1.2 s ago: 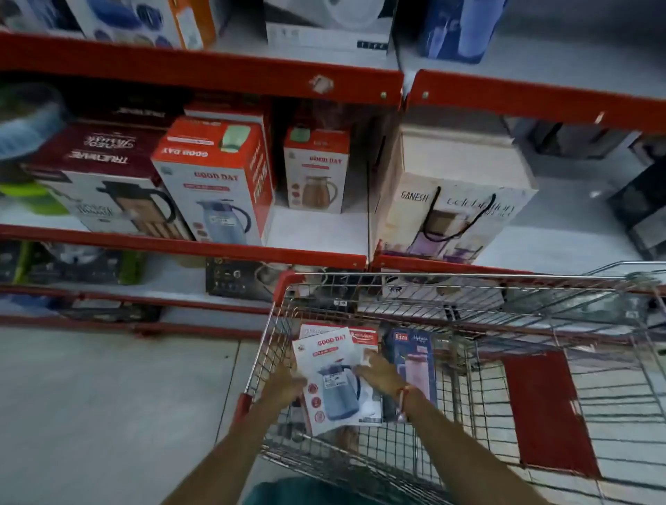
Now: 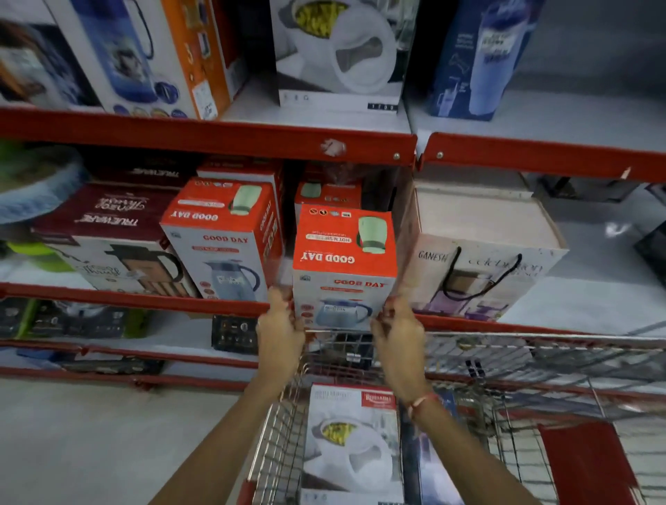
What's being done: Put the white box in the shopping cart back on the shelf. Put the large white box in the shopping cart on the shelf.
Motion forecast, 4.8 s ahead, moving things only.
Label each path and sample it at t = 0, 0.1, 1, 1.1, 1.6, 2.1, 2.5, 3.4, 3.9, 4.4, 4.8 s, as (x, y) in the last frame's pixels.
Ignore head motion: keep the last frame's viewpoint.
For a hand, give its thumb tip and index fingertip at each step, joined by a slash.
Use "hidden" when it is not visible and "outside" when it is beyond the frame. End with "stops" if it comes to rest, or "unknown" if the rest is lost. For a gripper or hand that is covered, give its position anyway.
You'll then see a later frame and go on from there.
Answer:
small white and orange Good Day kettle box: (343, 269) (339, 259) (322, 256) stops
large white Rishabh casserole box: (352, 446) (352, 446) (352, 446) (352, 446) (351, 434) (353, 428) (364, 437) (353, 69) (345, 12) (341, 49) (335, 65)
left hand: (305, 317)/(292, 297) (300, 301)/(290, 283) (292, 303)/(285, 287) (291, 304)/(287, 287) (319, 411)/(309, 390) (320, 463)/(316, 437) (299, 478)/(305, 433) (235, 134)/(230, 80) (263, 49)/(244, 10) (266, 82)/(255, 46) (276, 114)/(274, 99)
right hand: (373, 320)/(382, 310) (368, 307)/(377, 298) (350, 304)/(351, 307) (352, 306)/(352, 307) (376, 427)/(389, 405) (383, 438)/(392, 421) (423, 446)/(433, 416) (459, 90)/(513, 28) (412, 26)/outside (398, 65)/(421, 39) (393, 101)/(403, 83)

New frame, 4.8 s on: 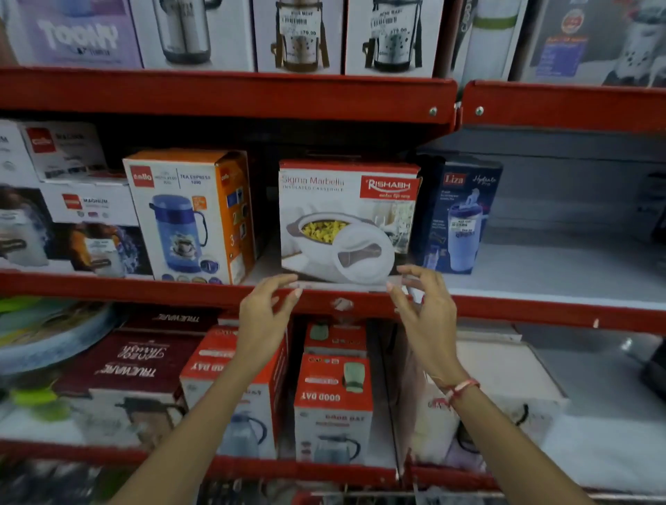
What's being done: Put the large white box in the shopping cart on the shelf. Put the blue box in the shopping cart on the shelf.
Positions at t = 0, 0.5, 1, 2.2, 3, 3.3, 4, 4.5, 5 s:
blue Liza tumbler box: outside outside outside outside (491, 376) (504, 234) (484, 233) stops
left hand: (300, 291)/(298, 277) (320, 432)/(322, 420) outside outside (447, 419)/(439, 366) (464, 270)/(446, 239) (438, 251)/(435, 236) (300, 243)/(284, 230) (322, 253)/(313, 234)
right hand: (392, 283)/(399, 270) (379, 422)/(379, 416) outside outside (547, 417)/(563, 369) (540, 263)/(558, 220) (507, 250)/(525, 230) (381, 294)/(420, 233) (435, 265)/(462, 233)

